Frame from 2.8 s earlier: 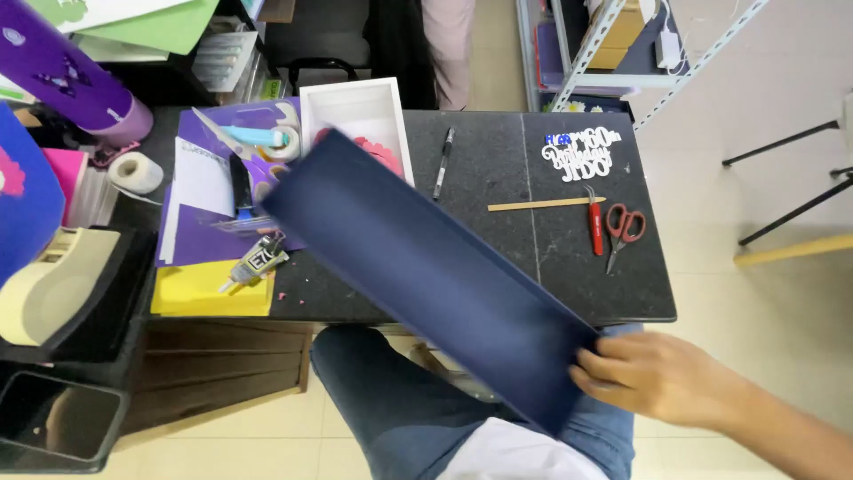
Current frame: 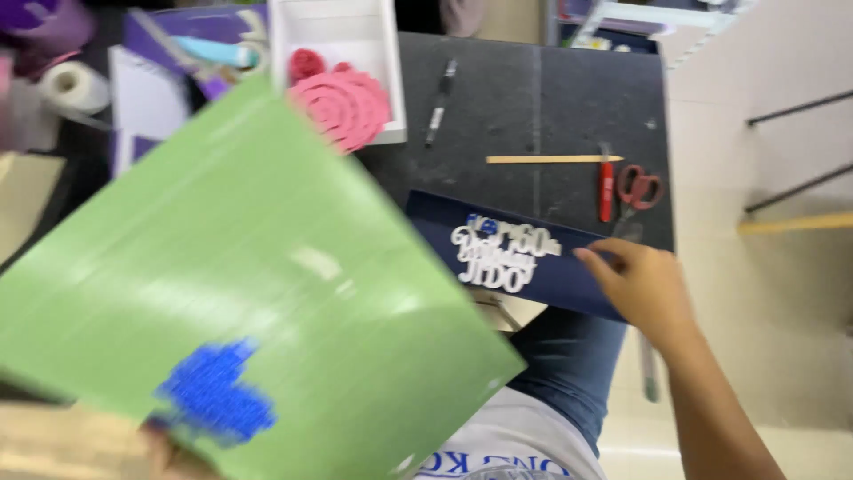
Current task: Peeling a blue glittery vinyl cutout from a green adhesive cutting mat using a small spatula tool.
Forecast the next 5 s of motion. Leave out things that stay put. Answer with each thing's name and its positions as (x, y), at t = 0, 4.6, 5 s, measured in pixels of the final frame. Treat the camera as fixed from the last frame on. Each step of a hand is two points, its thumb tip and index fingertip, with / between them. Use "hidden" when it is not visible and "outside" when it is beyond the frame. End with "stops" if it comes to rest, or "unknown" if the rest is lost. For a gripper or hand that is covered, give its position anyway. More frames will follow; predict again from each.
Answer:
long navy blue box tray: (522, 259) (591, 98) (591, 98)
white Happy 60th Birthday cutout: (503, 252) (558, 87) (558, 87)
green cutting mat: (260, 300) hidden (87, 370)
small white-handled spatula: (646, 340) (396, 212) (609, 199)
small red-handled scissors: (636, 197) (338, 173) (359, 197)
red tweezers: (605, 187) (350, 169) (366, 186)
right hand: (578, 255)/(587, 253) (323, 197)/(365, 163) (556, 175)/(557, 161)

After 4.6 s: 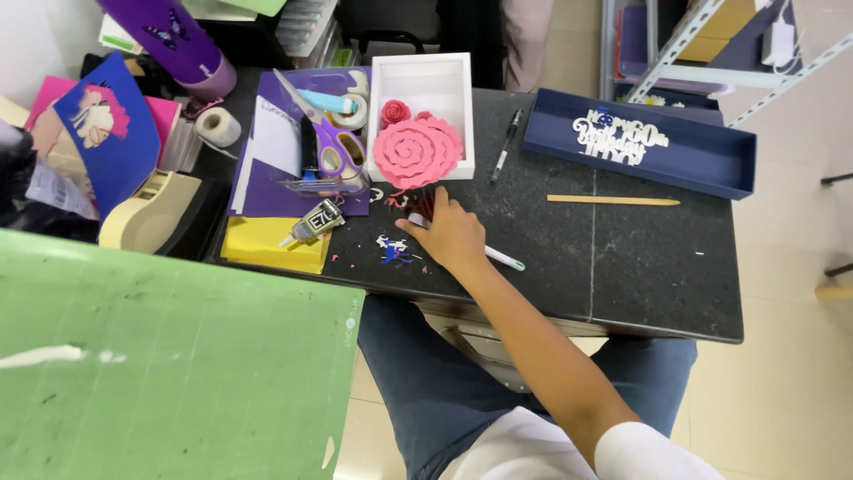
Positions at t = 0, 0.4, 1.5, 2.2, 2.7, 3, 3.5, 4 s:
green cutting mat: hidden (188, 362) (669, 327) (657, 302) (640, 297) (641, 297) (644, 292) (635, 289)
blue glitter lettering cutout: hidden hidden (616, 312) (609, 300) (602, 299) (602, 295) (596, 292) (590, 295)
small white-handled spatula: (467, 243) (673, 244) outside (650, 368) (640, 353) (637, 338) (636, 323) (626, 302)
small red-handled scissors: (416, 207) (434, 230) stops
red tweezers: (426, 204) (441, 220) stops
wooden stick: (613, 200) (613, 209) (482, 230) stops
right hand: (406, 225)/(442, 198) (618, 219)/(619, 206) outside (612, 344)/(592, 331) (606, 326)/(589, 317) (603, 316)/(586, 306) (601, 303)/(582, 298) (594, 293)/(574, 292)

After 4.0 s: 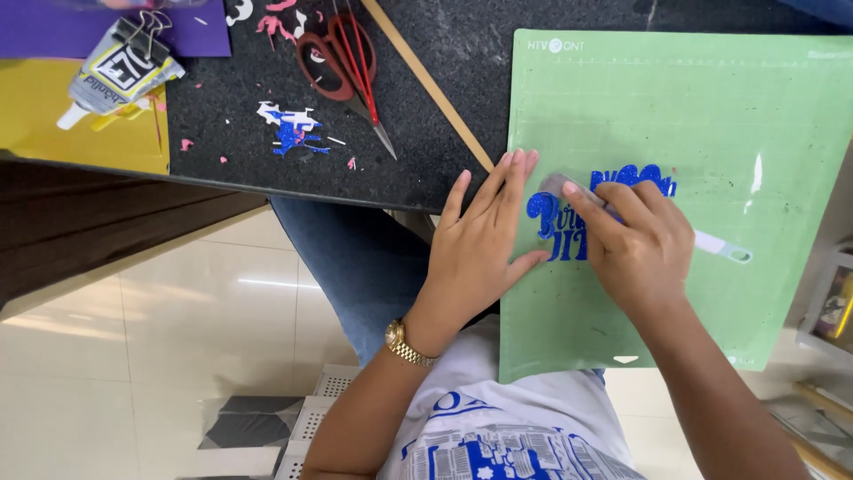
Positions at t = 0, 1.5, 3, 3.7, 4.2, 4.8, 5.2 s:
green cutting mat: (670, 207) (650, 199) (689, 255) (578, 249) (579, 236) stops
blue glitter lettering cutout: (596, 207) (584, 225) (717, 210) (648, 219) (631, 201) stops
small white-handled spatula: (646, 221) (638, 167) (795, 194) (775, 232) (753, 246) (739, 239) (724, 241)
left hand: (547, 263)/(521, 158) (539, 255)/(524, 160) (592, 348)/(580, 307) (466, 229)/(450, 171) (619, 158)/(641, 124) (617, 135)/(630, 139) (628, 129)/(642, 141)
right hand: (600, 200)/(570, 196) (570, 167)/(550, 176) (745, 155)/(758, 130) (726, 195)/(731, 173) (700, 197)/(702, 186) (695, 188)/(694, 174) (673, 189)/(675, 179)

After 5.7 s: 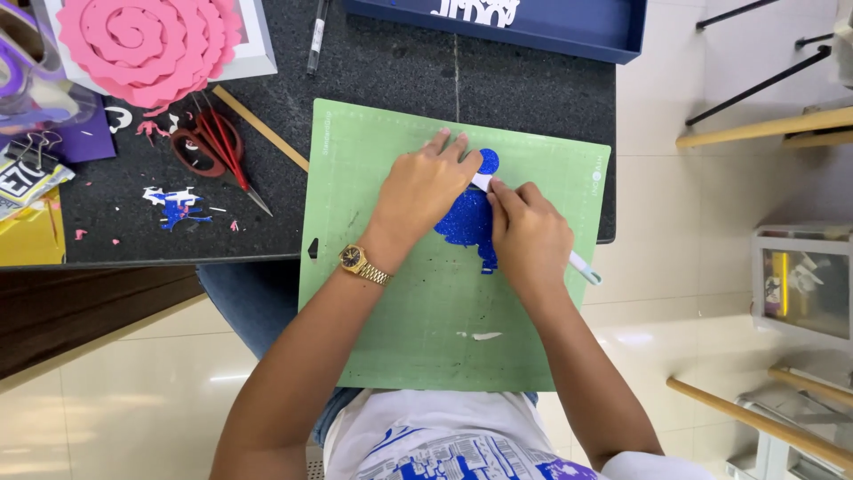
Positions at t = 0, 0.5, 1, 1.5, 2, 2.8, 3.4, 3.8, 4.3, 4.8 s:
green cutting mat: (449, 253) (449, 253) (449, 253) (449, 253) (449, 253) (453, 234) (455, 227) (454, 225) (458, 226) (462, 255)
small white-handled spatula: (536, 229) (552, 224) (562, 199) (563, 191) (566, 182) (545, 161) (569, 156) (561, 153) (561, 155) (524, 154)
left hand: (451, 157)/(467, 166) (455, 157)/(470, 164) (455, 160)/(470, 161) (454, 159)/(469, 161) (462, 168)/(466, 126) (464, 172)/(460, 123) (464, 171)/(456, 123) (464, 169)/(457, 123) (465, 170)/(459, 123) (446, 163)/(466, 125)
right hand: (493, 193)/(495, 184) (514, 185)/(517, 175) (519, 165)/(520, 156) (519, 158)/(519, 148) (520, 153)/(519, 142) (503, 142)/(497, 131) (524, 141)/(516, 126) (516, 144)/(511, 130) (516, 142)/(511, 130) (501, 161)/(503, 147)

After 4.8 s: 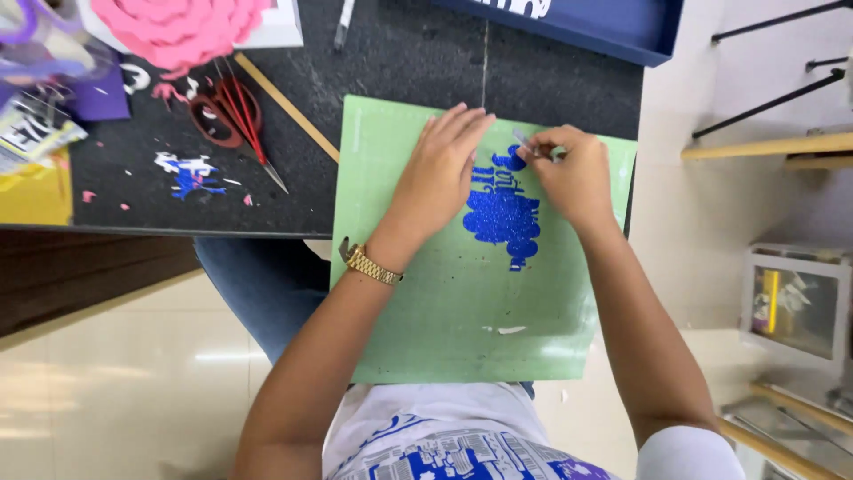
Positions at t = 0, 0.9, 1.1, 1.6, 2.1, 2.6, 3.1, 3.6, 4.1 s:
green cutting mat: (477, 248) (500, 252) (486, 271) (535, 275) (649, 248) (656, 236) (661, 230) (640, 232) (641, 238)
blue glitter lettering cutout: (503, 213) (572, 260) (561, 270) (538, 256) (637, 290) (631, 294) (626, 284) (622, 276) (619, 274)
small white-handled spatula: (549, 151) (658, 236) (652, 263) (594, 253) (594, 404) (651, 453) (638, 428) (607, 417) (623, 400)
left hand: (472, 153)/(495, 116) (654, 236)/(713, 186) (687, 308)/(743, 244) (537, 205)/(521, 222) (568, 365)/(568, 350) (599, 454)/(605, 405) (586, 429)/(597, 387) (579, 397)/(585, 362) (572, 383)/(579, 350)
right hand: (525, 156)/(528, 142) (635, 202)/(633, 217) (623, 231)/(622, 245) (580, 233)/(586, 231) (572, 328)/(600, 318) (598, 384)/(611, 367) (596, 363)/(593, 358) (599, 343)/(595, 335) (568, 348)/(597, 324)

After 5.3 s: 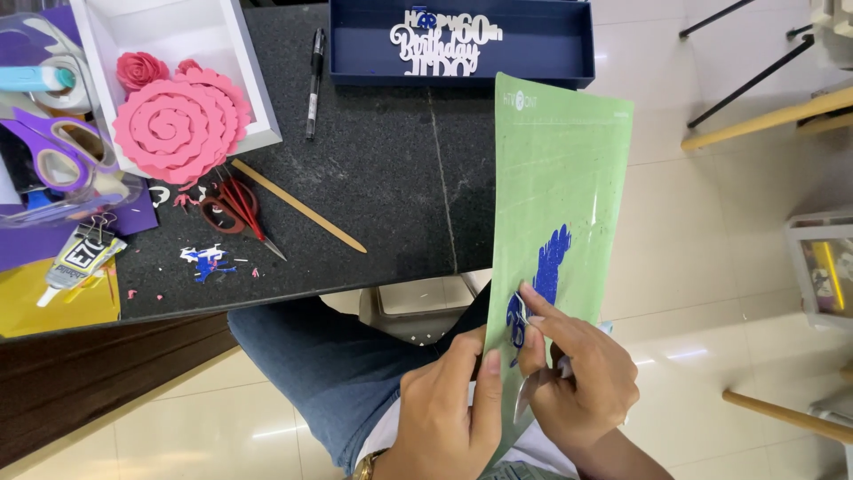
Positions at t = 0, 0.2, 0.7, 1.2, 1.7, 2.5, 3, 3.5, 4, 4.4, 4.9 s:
green cutting mat: (549, 253) (548, 254) (541, 261) (543, 265) (548, 269) (530, 270) (527, 271) (526, 249) (522, 255) (520, 255) (509, 206)
blue glitter lettering cutout: (541, 280) (543, 283) (544, 289) (544, 292) (538, 297) (529, 294) (531, 299) (533, 300) (538, 306) (535, 304) (471, 232)
blue glitter letter B: (517, 312) (517, 314) (509, 307) (512, 310) (505, 307) (499, 302) (504, 309) (517, 310) (523, 323) (521, 321) (507, 316)
small white-handled spatula: (553, 373) (561, 372) (579, 361) (577, 329) (563, 321) (563, 321) (573, 329) (604, 331) (615, 334) (614, 327) (595, 302)
left hand: (490, 360)/(497, 336) (485, 357)/(492, 339) (467, 344)/(477, 343) (467, 347)/(477, 341) (463, 338)/(478, 330) (449, 331)/(465, 324) (439, 334)/(456, 323) (432, 339)/(450, 327) (429, 339)/(445, 339) (429, 339)/(447, 337) (395, 258)/(387, 233)
right hand: (537, 320)/(534, 321) (546, 319)/(541, 324) (537, 346)/(546, 336) (517, 309)/(522, 304) (515, 306)/(521, 307) (504, 319)/(517, 290) (511, 331)/(524, 295) (526, 332)/(545, 295) (534, 341)/(555, 303) (533, 342)/(555, 301) (523, 323)/(542, 292)

